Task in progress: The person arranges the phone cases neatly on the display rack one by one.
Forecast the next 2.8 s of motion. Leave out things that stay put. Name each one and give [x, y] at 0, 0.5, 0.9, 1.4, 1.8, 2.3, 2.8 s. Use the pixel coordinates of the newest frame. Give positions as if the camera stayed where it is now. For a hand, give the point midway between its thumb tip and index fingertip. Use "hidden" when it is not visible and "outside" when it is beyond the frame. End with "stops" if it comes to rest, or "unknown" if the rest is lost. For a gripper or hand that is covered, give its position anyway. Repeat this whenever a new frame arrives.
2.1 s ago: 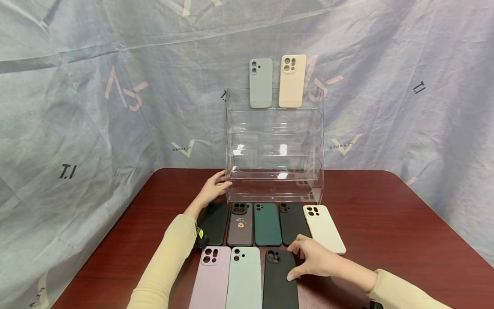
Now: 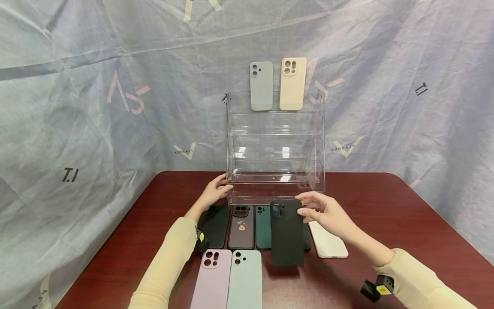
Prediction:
black phone case: [287, 233] [296, 206] [298, 195] [299, 180] [302, 163] [304, 140] [305, 114]
right hand: [300, 205] [312, 179] [313, 169] [315, 156] [317, 140] [320, 115] [322, 93]

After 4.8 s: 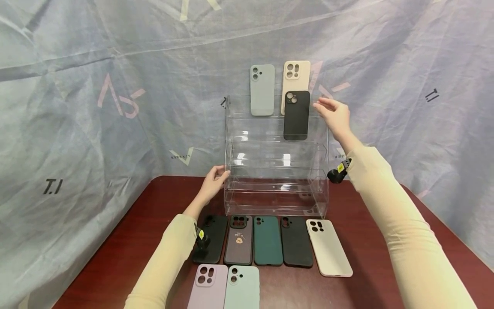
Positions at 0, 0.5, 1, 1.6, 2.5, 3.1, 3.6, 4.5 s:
right hand: [319, 102] [320, 110] [317, 129] [305, 158] [288, 198] [266, 229] [251, 255] [256, 279]

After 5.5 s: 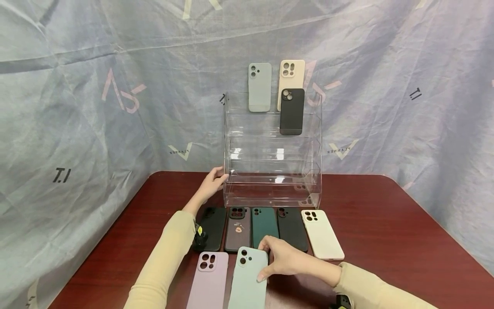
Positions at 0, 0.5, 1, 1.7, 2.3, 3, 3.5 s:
pale blue phone case: [249, 282] [251, 273] [255, 257] [265, 215] [271, 177] [273, 140] [271, 118]
right hand: [261, 266] [260, 244] [262, 228] [277, 190] [285, 152] [288, 118] [286, 97]

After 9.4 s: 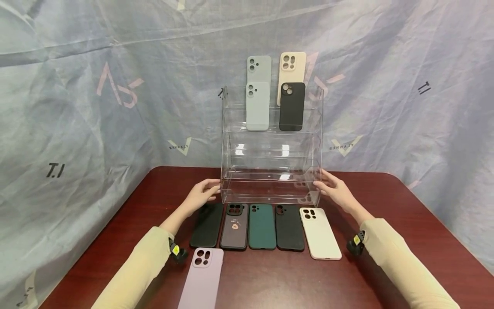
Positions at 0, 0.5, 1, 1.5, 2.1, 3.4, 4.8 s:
lilac phone case: [201, 282] [201, 282] [201, 282] [201, 282] [201, 290] [219, 254] [252, 196]
left hand: [222, 184] [214, 197] [207, 231] [207, 250] [207, 262] [221, 222] [247, 170]

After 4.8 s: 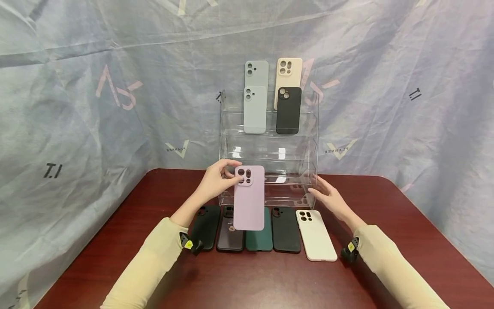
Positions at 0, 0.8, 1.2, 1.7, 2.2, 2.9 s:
lilac phone case: [249, 198] [261, 170] [265, 162] [272, 152] [277, 133] [284, 127]
left hand: [244, 172] [256, 147] [260, 138] [267, 130] [271, 113] [280, 109]

